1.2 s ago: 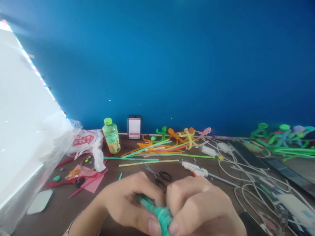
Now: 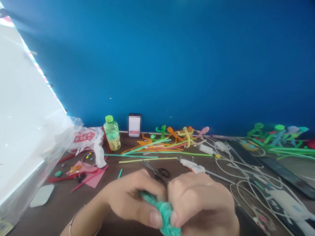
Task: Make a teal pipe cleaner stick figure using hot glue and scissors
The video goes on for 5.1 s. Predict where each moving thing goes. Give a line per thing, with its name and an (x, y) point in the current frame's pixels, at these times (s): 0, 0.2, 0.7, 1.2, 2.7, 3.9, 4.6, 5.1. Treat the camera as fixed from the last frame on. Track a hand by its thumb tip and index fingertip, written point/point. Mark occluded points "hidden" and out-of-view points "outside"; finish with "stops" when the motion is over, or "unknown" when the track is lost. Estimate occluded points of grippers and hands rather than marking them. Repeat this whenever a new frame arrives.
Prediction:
teal pipe cleaner figure with coiled head: (164, 214) (165, 213) (166, 213) (166, 212) (156, 153) (160, 163) stops
left hand: (161, 226)/(157, 219) (161, 225)/(159, 222) (164, 227)/(159, 220) (167, 230)/(157, 219) (153, 158)/(151, 151) (160, 170)/(164, 152) (160, 172)/(167, 152) (160, 170)/(161, 159)
right hand: outside/(172, 228) outside/(166, 227) outside/(172, 228) outside/(172, 233) (186, 144)/(186, 152) (173, 172)/(170, 163) (171, 173)/(167, 163) (165, 165)/(155, 152)

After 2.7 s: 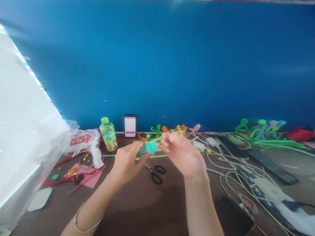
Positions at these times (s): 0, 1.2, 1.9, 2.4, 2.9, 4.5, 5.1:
teal pipe cleaner figure with coiled head: (149, 148) (151, 154) (151, 155) (152, 156) (154, 164) (160, 198) (143, 138)
left hand: (147, 152)/(145, 147) (152, 161)/(155, 145) (152, 163)/(157, 144) (152, 161)/(152, 150) (151, 177)/(153, 155) (146, 214)/(159, 183) (143, 146)/(144, 151)
right hand: (173, 136)/(173, 144) (162, 160)/(158, 152) (161, 162)/(156, 152) (157, 157)/(148, 146) (168, 153)/(154, 145) unknown

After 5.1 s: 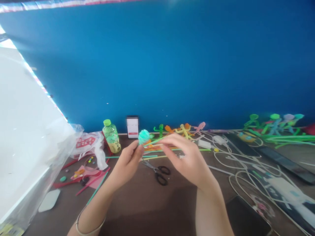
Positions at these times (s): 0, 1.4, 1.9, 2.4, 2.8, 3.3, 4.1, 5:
teal pipe cleaner figure with coiled head: (143, 139) (143, 152) (144, 153) (144, 153) (140, 147) (147, 157) (136, 161) (135, 163)
left hand: (143, 146)/(146, 152) (149, 158)/(150, 152) (149, 156)/(150, 155) (149, 156)/(152, 149) (145, 146)/(151, 147) (145, 142)/(148, 143) (139, 159)/(140, 157) (138, 160)/(142, 160)
right hand: (162, 148)/(156, 145) (155, 151)/(151, 145) (152, 149)/(148, 145) (152, 150)/(148, 146) (170, 134)/(160, 128) (146, 151)/(148, 142) (142, 162)/(142, 157) (142, 162)/(140, 162)

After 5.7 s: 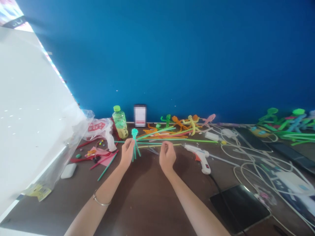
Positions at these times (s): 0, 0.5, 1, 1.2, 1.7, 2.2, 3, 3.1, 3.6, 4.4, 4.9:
teal pipe cleaner figure with coiled head: (135, 141) (142, 162) stops
short teal pipe cleaner: (106, 168) (106, 168) (106, 168) (106, 168) (111, 161) (148, 151) (147, 146) stops
left hand: (134, 140)/(137, 142) (128, 148)/(130, 147) (104, 158)/(108, 154) (102, 160)/(109, 155) (108, 163)/(108, 164) (148, 152)/(148, 149) (145, 146)/(147, 146) (146, 147)/(148, 148) (148, 149)/(151, 151) (147, 151)/(149, 144) (146, 150)/(148, 149)
right hand: (164, 145)/(161, 144) (164, 145)/(163, 143) (165, 145)/(163, 144) (165, 145)/(163, 144) (165, 145)/(163, 144) (151, 147)/(150, 146) (151, 146)/(149, 143) (151, 146)/(148, 143) (149, 149)/(148, 141) (153, 146)/(153, 145) (154, 146)/(153, 146)

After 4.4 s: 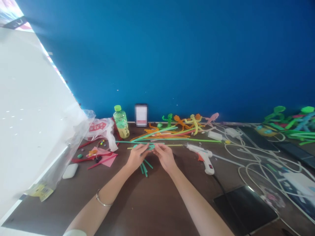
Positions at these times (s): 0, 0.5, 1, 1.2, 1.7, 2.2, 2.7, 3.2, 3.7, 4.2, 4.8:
teal pipe cleaner figure with coiled head: (143, 164) (143, 164) (143, 164) (143, 164) (143, 164) (143, 164) (143, 164) (143, 164) (143, 164) (143, 162) (144, 144)
left hand: (149, 151)/(151, 144) (148, 150)/(150, 149) (147, 150)/(148, 150) (147, 150)/(148, 149) (145, 145)/(144, 144) (147, 147)/(147, 143) (147, 147)/(148, 143) (146, 147)/(147, 142) (146, 149)/(148, 147) (142, 148)/(142, 149) (142, 149)/(143, 150)
right hand: (155, 145)/(155, 145) (155, 146)/(155, 145) (155, 146)/(155, 146) (155, 145)/(155, 145) (153, 146)/(152, 145) (148, 149)/(149, 149) (150, 148)/(150, 148) (152, 148)/(150, 147) (149, 150)/(147, 147) (155, 148)/(152, 145) (155, 146)/(155, 144)

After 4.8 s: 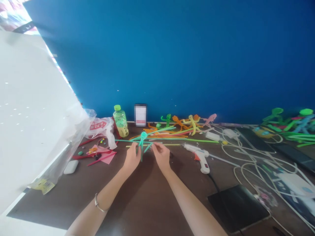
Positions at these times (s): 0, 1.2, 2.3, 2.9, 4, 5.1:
teal pipe cleaner figure with coiled head: (142, 142) hidden (148, 144) (139, 139) (147, 141) (149, 144)
short teal pipe cleaner: (148, 148) (144, 150) (142, 148) (154, 163) (157, 162) (157, 162)
white hot glue gun: (200, 155) (200, 155) (200, 155) (200, 155) hidden (170, 149)
right hand: (153, 145)/(152, 143) (148, 146)/(149, 146) (148, 147)/(148, 148) (153, 155)/(152, 154) unknown

